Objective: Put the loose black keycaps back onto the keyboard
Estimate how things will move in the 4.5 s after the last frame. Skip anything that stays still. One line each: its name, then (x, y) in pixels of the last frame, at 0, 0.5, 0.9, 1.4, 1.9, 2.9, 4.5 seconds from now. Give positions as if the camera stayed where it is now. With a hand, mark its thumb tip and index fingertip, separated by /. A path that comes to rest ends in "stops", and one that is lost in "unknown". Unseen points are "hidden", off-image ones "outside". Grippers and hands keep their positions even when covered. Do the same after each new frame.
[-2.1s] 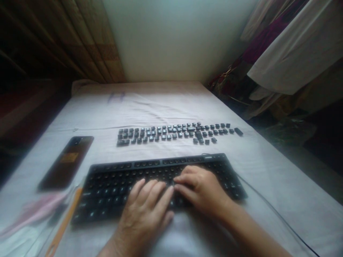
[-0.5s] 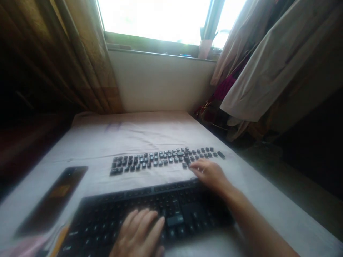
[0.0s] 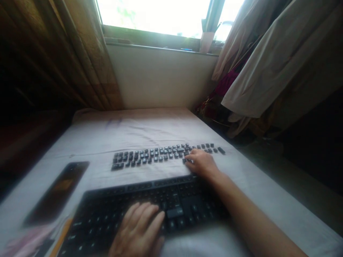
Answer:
small black keycap: (184, 161) (177, 185) (173, 202) (172, 202) (173, 205) hidden hidden
left hand: (163, 232)/(164, 216) (162, 232)/(165, 216) (164, 234)/(166, 216) (174, 230)/(172, 208) (173, 229)/(172, 209) (174, 230)/(172, 209) (178, 228)/(181, 217)
right hand: (188, 162)/(185, 159) (181, 187)/(178, 184) (178, 207)/(174, 204) (175, 205)/(174, 204) (175, 206)/(172, 205) (203, 169)/(204, 173) (195, 161)/(189, 160)

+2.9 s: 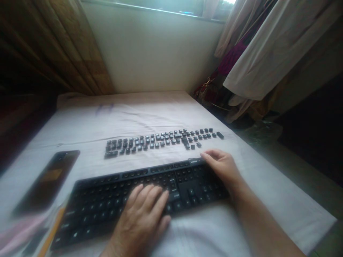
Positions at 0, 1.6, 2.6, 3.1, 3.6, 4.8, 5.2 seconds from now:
small black keycap: (187, 147) (187, 147) (187, 147) (187, 148) (187, 148) (194, 182) (194, 181)
left hand: (170, 213)/(169, 194) (174, 211)/(178, 201) unknown
right hand: (201, 154)/(201, 158) (192, 147)/(186, 146) (191, 147)/(186, 145) (190, 149)/(187, 148) (189, 149)/(187, 147) (196, 185)/(191, 183) (197, 181)/(192, 182)

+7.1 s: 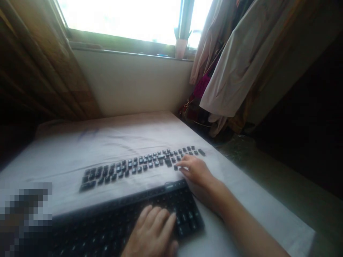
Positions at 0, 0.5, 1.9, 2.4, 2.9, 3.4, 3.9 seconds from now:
small black keycap: (176, 168) (176, 166) (182, 208) stops
left hand: (177, 236)/(175, 217) (177, 237)/(176, 217) (183, 234)/(182, 211) (183, 232)/(182, 213) (183, 233)/(183, 214) stops
right hand: (182, 168)/(176, 166) (177, 167)/(175, 165) (184, 211)/(180, 208) (186, 209)/(178, 208) (188, 209)/(180, 208) (186, 208)/(180, 208) (184, 204)/(181, 207)

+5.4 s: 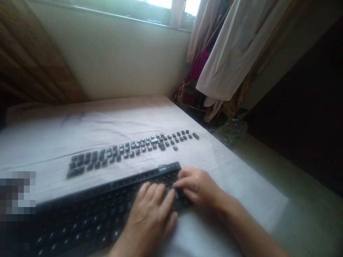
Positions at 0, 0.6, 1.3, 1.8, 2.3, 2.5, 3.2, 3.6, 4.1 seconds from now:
small black keycap: (175, 148) (175, 148) (174, 147) (178, 153) (181, 184) stops
right hand: (183, 186)/(173, 188) (189, 164)/(181, 167) (177, 150)/(172, 145) (180, 155)/(176, 152) (184, 189)/(178, 185) (184, 189)/(177, 185) (181, 188)/(175, 185) (181, 184)/(176, 186) (182, 184)/(179, 187)

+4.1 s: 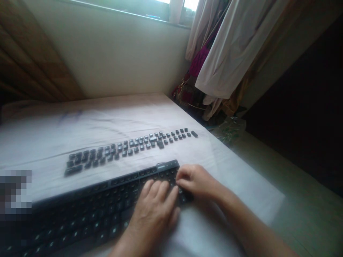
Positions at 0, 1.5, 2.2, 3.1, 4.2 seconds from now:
black keyboard: (107, 208) (105, 218) (111, 211) (120, 206) (142, 201)
left hand: (177, 204)/(178, 189) (142, 236)/(156, 222) (48, 249)/(50, 214) (44, 234)/(48, 208) (66, 178)/(64, 170)
right hand: (180, 181)/(177, 184) (177, 180)/(179, 181) (180, 168)/(178, 165) (178, 166)/(175, 162) (153, 166)/(151, 163)

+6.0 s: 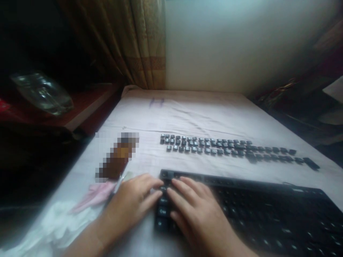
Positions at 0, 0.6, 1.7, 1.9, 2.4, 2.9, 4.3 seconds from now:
small black keycap: (169, 148) (169, 148) (169, 148) (169, 148) (169, 148) (169, 148) (176, 191)
left hand: (160, 191)/(164, 187) (158, 192)/(166, 189) (159, 192)/(166, 191) (159, 191)/(166, 191) (157, 193)/(159, 191) (157, 187)/(158, 191) (161, 196)/(168, 194)
right hand: (176, 204)/(169, 190) (175, 206)/(169, 191) (169, 209)/(167, 192) (167, 210)/(167, 192) (168, 210)/(167, 192) (187, 184)/(179, 178) (182, 194)/(177, 190)

